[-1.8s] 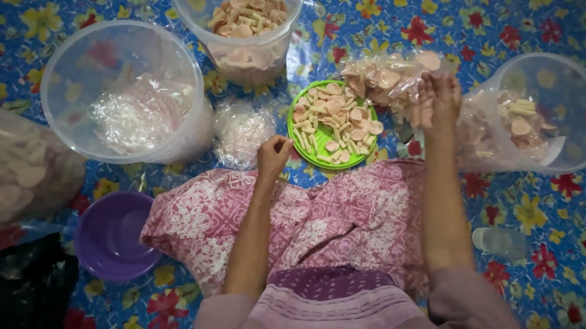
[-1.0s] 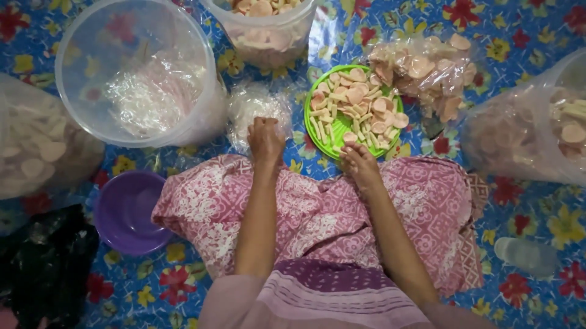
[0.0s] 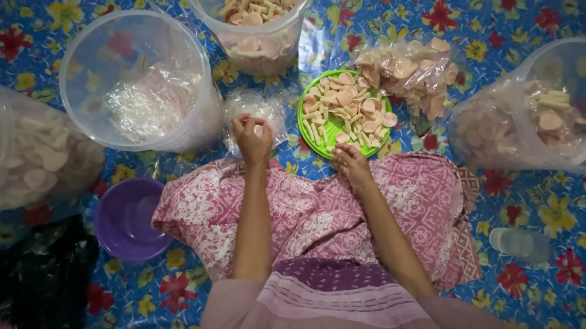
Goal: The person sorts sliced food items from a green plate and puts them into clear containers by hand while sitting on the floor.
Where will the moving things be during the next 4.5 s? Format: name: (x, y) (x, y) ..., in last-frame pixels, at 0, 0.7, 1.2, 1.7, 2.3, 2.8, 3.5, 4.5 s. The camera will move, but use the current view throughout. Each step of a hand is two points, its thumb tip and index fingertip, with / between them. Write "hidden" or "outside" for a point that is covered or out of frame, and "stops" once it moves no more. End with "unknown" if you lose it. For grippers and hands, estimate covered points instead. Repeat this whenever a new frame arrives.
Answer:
small clear plastic bag: (257, 130) (320, 151) (320, 147) (325, 155) (322, 159) (320, 152) (329, 148) (329, 151)
round pink cracker: hidden hidden hidden hidden hidden hidden (377, 125) (344, 149)
left hand: (267, 126)/(264, 125) (321, 150)/(315, 143) (320, 146)/(301, 126) (328, 155)/(323, 151) (320, 154)/(315, 155) (312, 146)/(314, 137) (326, 151)/(323, 138) (323, 151)/(322, 138)
right hand: (337, 150)/(338, 144) (334, 149)/(336, 147) (335, 149)/(335, 147) (325, 158)/(327, 155) (331, 156)/(326, 156) (334, 161)/(328, 154) (378, 132)/(373, 124) (344, 149)/(348, 143)

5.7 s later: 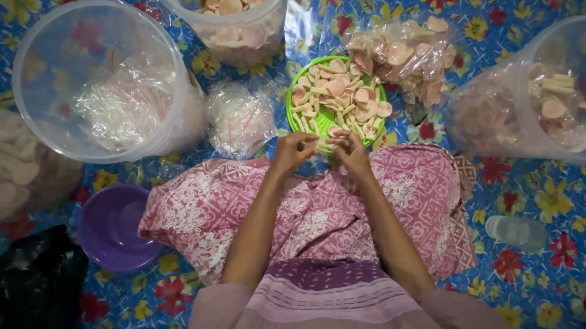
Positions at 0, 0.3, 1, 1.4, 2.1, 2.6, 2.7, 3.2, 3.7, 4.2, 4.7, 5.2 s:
round pink cracker: hidden (341, 129) (326, 141) (318, 145) hidden hidden hidden hidden hidden hidden hidden hidden
round pink cracker: hidden hidden hidden hidden hidden hidden (346, 129) (329, 141) (319, 146) hidden hidden hidden
left hand: (315, 153)/(317, 139) (312, 144)/(311, 131) (315, 146)/(313, 133) (314, 151)/(315, 136) (314, 151)/(320, 133) (311, 141)/(313, 129) (312, 141)/(313, 129) (310, 139)/(312, 129) (314, 150)/(314, 132) (315, 148)/(318, 132) (315, 152)/(317, 135) (318, 147)/(318, 139)
right hand: (334, 148)/(337, 132) (336, 131)/(336, 123) (327, 144)/(332, 139) (325, 147)/(325, 142) (319, 149)/(317, 144) (339, 139)/(342, 127) (338, 139)/(341, 128) (332, 143)/(338, 139) (325, 149)/(328, 143) (325, 148)/(327, 140) stops

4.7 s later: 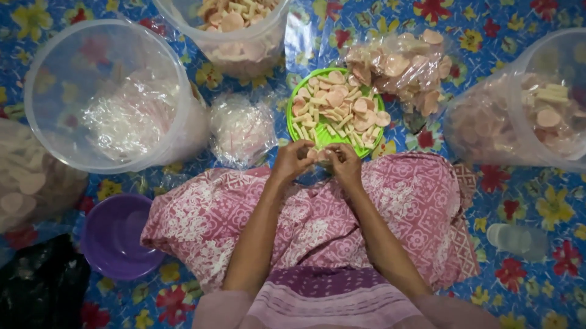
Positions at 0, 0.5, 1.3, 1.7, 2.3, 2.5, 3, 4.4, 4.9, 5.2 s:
small clear plastic bag: (316, 156) (317, 158) (311, 160) (308, 159) (417, 60) (410, 52) stops
small clear plastic bag: hidden hidden hidden hidden hidden hidden hidden (251, 127) (314, 166) (314, 165)
left hand: (314, 162)/(316, 145) (317, 157)/(317, 149) (311, 151)/(311, 151) (304, 143)/(307, 151) (298, 133)/(297, 124) (299, 135)/(297, 126) (252, 131)/(250, 121) (260, 126)/(254, 129) (314, 153)/(311, 153) (311, 149)/(308, 149)
right hand: (326, 152)/(327, 149) (325, 153)/(323, 152) (319, 159)/(319, 159) (316, 159)/(319, 161) (416, 67)/(419, 60) (372, 111)/(373, 102) (329, 156)/(330, 149) (326, 158)/(325, 151) (317, 162)/(316, 156) (322, 158)/(323, 155)

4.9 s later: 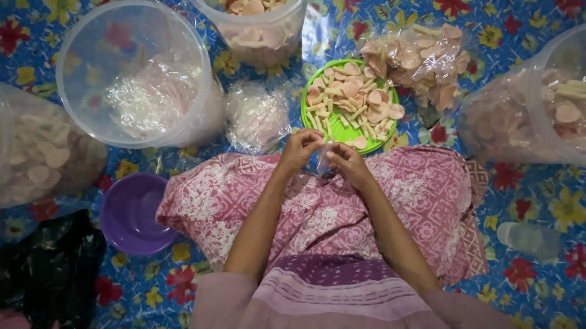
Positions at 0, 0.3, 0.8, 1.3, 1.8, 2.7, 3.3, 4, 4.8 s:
small clear plastic bag: (324, 156) (324, 156) (328, 148) (327, 143) (327, 143) (322, 152) stops
left hand: (325, 144)/(322, 143) (322, 140)/(319, 140) (322, 147)/(322, 135) (303, 129)/(301, 120) (319, 145)/(318, 139) (320, 146)/(316, 144) (311, 136)/(306, 125) (325, 150)/(321, 150) (318, 149)/(320, 139)
right hand: (327, 153)/(327, 147) (332, 149)/(334, 147) (336, 145)/(337, 143) (343, 142)/(341, 139) (346, 141)/(344, 140) (332, 148)/(333, 142) (332, 149)/(331, 146) (325, 155)/(328, 154) (333, 157)/(329, 152)

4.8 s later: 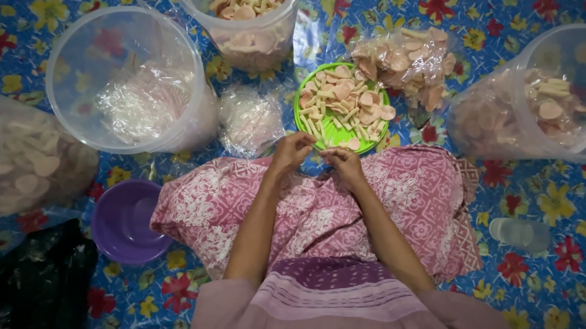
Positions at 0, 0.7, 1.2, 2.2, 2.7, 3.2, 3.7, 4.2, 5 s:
small clear plastic bag: (317, 154) (320, 146) (307, 132) (313, 139) (317, 149) (318, 149) (316, 143) (300, 136) (311, 144)
pale stick crackers: hidden hidden (323, 125) (326, 140) (321, 147) hidden hidden hidden hidden
pale stick crackers: hidden hidden hidden hidden hidden hidden hidden (324, 127) (321, 144)
left hand: (313, 151)/(315, 141) (314, 145)/(314, 134) (302, 136)/(298, 125) (304, 144)/(303, 131) (314, 151)/(313, 138) (320, 153)/(319, 138) (318, 148)/(317, 129) (303, 141)/(300, 122) (311, 150)/(312, 130)
right hand: (328, 158)/(324, 154) (329, 149)/(326, 141) (318, 136)/(322, 130) (335, 146)/(333, 139) (327, 152)/(327, 144) (323, 146)/(327, 142) (324, 144)/(332, 129) (322, 139)/(321, 130) (331, 149)/(329, 143)

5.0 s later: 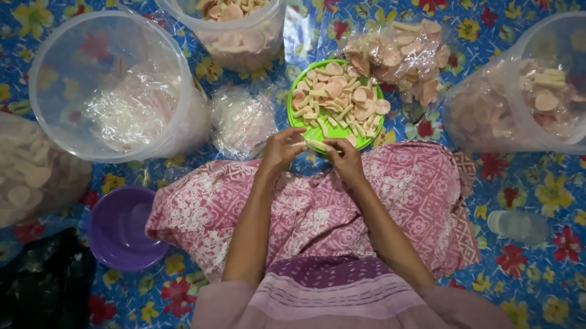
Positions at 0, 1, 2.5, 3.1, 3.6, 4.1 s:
pale stick crackers: hidden hidden hidden (330, 127) (328, 137) (325, 142)
left hand: (306, 151)/(307, 131) (313, 157)/(313, 129) (310, 144)/(307, 128) (302, 139)/(298, 123) (301, 139)/(297, 122) (304, 143)/(300, 127)
right hand: (326, 149)/(324, 143) (322, 146)/(323, 140) (323, 142)/(325, 138) (329, 137)/(330, 130) (335, 145)/(335, 140) (331, 149)/(330, 144)

